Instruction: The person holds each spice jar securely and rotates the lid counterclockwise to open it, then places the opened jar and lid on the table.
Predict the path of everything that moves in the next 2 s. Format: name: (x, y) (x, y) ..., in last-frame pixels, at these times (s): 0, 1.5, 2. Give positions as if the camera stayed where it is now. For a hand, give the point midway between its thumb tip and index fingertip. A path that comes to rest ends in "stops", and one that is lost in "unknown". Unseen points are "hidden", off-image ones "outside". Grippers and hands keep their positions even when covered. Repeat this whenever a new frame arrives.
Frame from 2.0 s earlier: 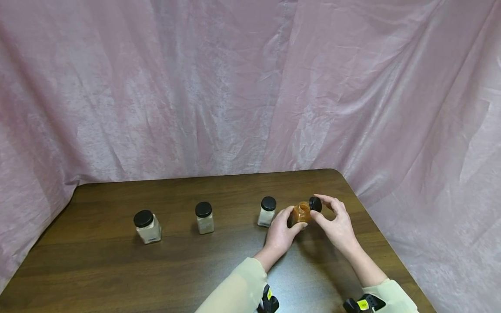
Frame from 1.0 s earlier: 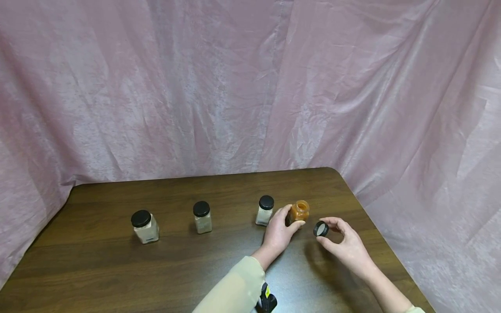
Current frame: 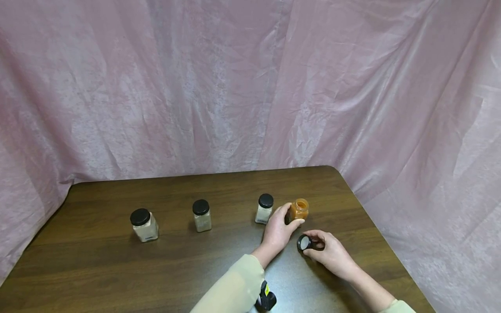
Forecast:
left hand: (295, 211) (304, 202) (304, 189)
right hand: (301, 241) (305, 243) (324, 210)

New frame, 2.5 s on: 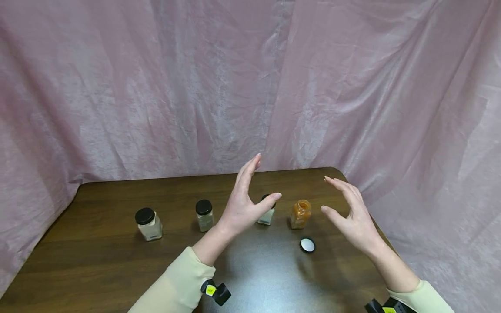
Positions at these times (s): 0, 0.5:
left hand: (268, 175) (257, 197)
right hand: (321, 193) (294, 186)

